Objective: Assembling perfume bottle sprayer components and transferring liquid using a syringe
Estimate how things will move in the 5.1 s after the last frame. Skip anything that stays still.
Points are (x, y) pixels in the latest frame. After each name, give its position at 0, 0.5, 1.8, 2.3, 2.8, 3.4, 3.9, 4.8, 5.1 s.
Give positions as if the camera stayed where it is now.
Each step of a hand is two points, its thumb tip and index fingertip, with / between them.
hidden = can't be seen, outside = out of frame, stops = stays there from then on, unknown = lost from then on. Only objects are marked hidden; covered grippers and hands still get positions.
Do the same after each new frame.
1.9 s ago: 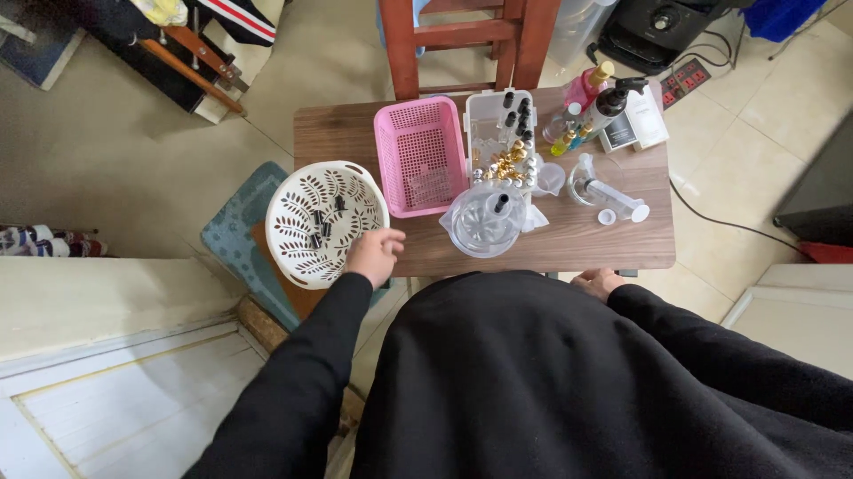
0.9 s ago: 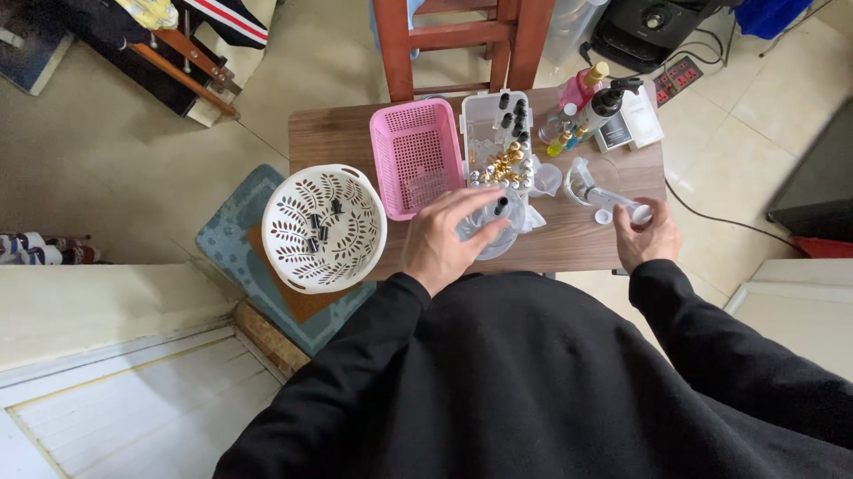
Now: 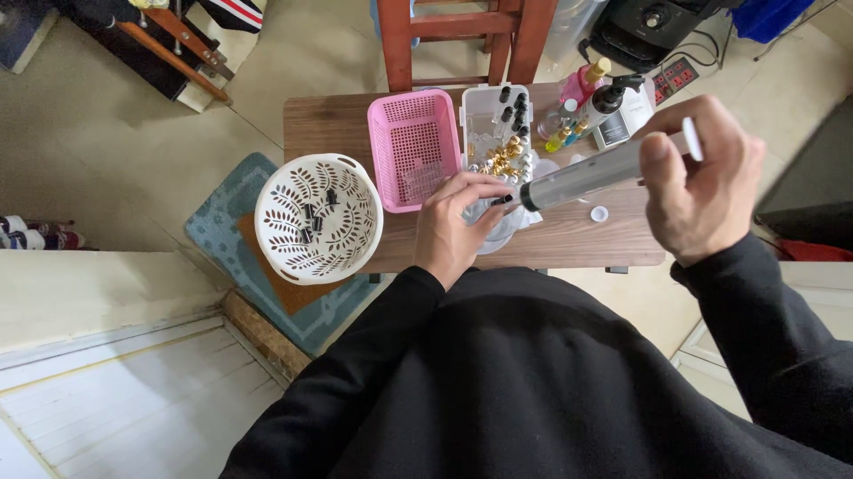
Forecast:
large clear plastic syringe: (596, 172) (573, 170) (517, 185) (515, 186) (515, 185) (519, 180) (523, 180) (536, 128) (542, 109)
left hand: (511, 202)/(509, 193) (516, 207)/(509, 193) (544, 198)/(531, 210) (542, 193)/(516, 201) (536, 195)/(518, 198) (549, 198)/(530, 192) (548, 199)/(527, 199) (566, 189)/(538, 167) (519, 202)/(505, 150)
right hand: (656, 140)/(648, 142) (601, 146)/(615, 139) (507, 139)/(547, 141) (511, 136)/(551, 150) (507, 137)/(550, 150) (504, 138)/(555, 141) (512, 130)/(564, 138) (528, 150)/(527, 83) (549, 111)/(547, 13)

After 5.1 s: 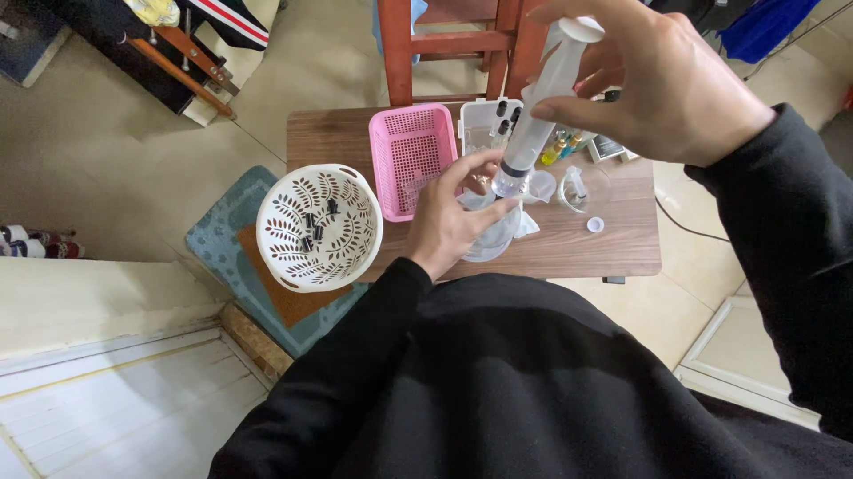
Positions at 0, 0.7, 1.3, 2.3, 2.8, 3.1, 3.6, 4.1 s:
large clear plastic syringe: (537, 117) (540, 122) (532, 124) (526, 111) (531, 133) (534, 139) (559, 159) (568, 162)
left hand: (516, 205)/(502, 155) (519, 206)/(502, 165) (520, 212)/(498, 166) (505, 196)/(500, 163) (518, 206)/(500, 171) (518, 210)/(501, 172) (501, 216)/(500, 197) (502, 206)/(506, 189)
right hand: (542, 115)/(539, 24) (542, 89)/(544, 40) (542, 88)/(526, 32) (539, 48)/(569, 44) (554, 80)/(560, 42) (530, 139)/(539, 72) (533, 190)/(542, 139) (549, 189)/(549, 147)

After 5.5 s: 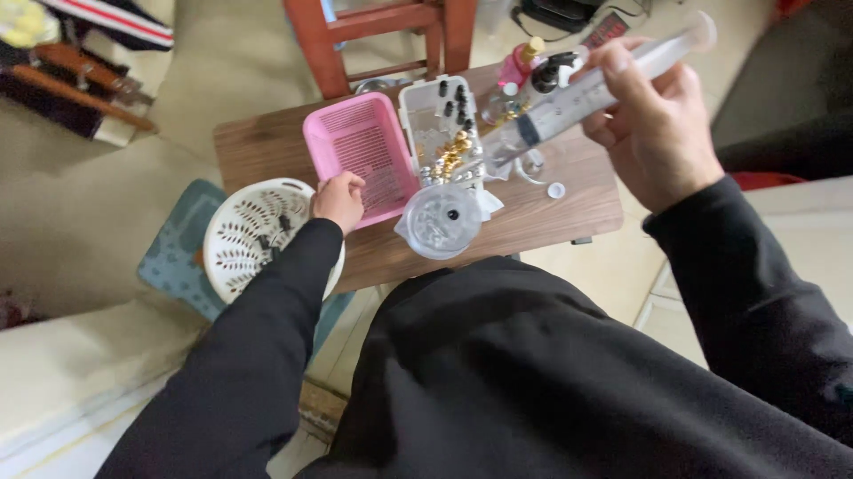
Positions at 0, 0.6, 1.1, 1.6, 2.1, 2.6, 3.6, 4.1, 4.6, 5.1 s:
large clear plastic syringe: (586, 96) (597, 92) (598, 93) (599, 94) (586, 92) (586, 96) (579, 113) (569, 124) (553, 136) (546, 153)
slim clear glass vial: hidden hidden hidden (367, 180) (364, 165) (353, 170) (390, 187) (402, 189) (394, 206) (386, 226)
left hand: (353, 194)/(364, 188) (376, 205)/(363, 194) (368, 210)/(365, 202) (372, 215)/(361, 203) (372, 195)/(369, 188) (371, 193)/(331, 156) (415, 186)/(414, 141) (428, 191)/(417, 142) (424, 208)/(426, 174) (424, 218)/(426, 190)
right hand: (608, 53)/(600, 68) (616, 48)/(604, 71) (618, 50)/(610, 69) (619, 50)/(610, 70) (617, 44)/(595, 68) (628, 45)/(615, 65) (627, 64)/(621, 93) (604, 72)/(596, 96) (563, 86)/(565, 114) (558, 115)/(551, 171)

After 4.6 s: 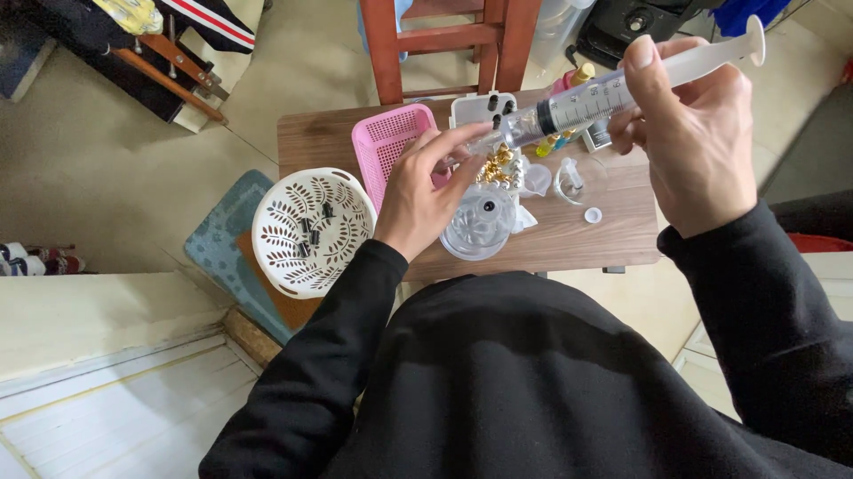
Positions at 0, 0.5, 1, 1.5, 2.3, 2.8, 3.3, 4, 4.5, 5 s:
large clear plastic syringe: (618, 92) (610, 106) (593, 125) (591, 132) (605, 135) (611, 118) (601, 109) (595, 106) (578, 113) (558, 129)
slim clear glass vial: (454, 156) (443, 175) (432, 184) (433, 185) (441, 180) (442, 168) (439, 165) (439, 167) (433, 172) (428, 183)
left hand: (482, 159)/(488, 130) (481, 170)/(485, 147) (470, 175)/(476, 163) (467, 179)/(474, 168) (476, 175)/(485, 169) (471, 174)/(468, 148) (468, 174)/(457, 134) (467, 176)/(457, 150) (463, 176)/(457, 156) (457, 186)/(449, 169)
right hand: (636, 39)/(632, 74) (628, 66)/(611, 128) (703, 72)/(592, 107) (740, 52)/(574, 110) (776, 64)/(609, 110) (768, 45)/(606, 74) (748, 27)/(613, 78) (737, 20)/(606, 77) (712, 28)/(587, 85) (664, 55)/(544, 104)

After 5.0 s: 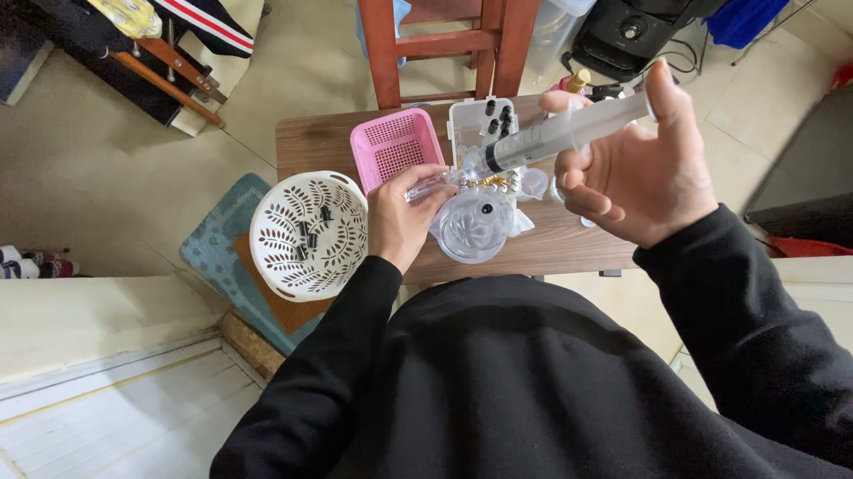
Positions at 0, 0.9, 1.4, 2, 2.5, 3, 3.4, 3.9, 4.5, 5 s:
right hand: (660, 64)/(543, 110) (659, 60)/(564, 116) (680, 52)/(567, 104) stops

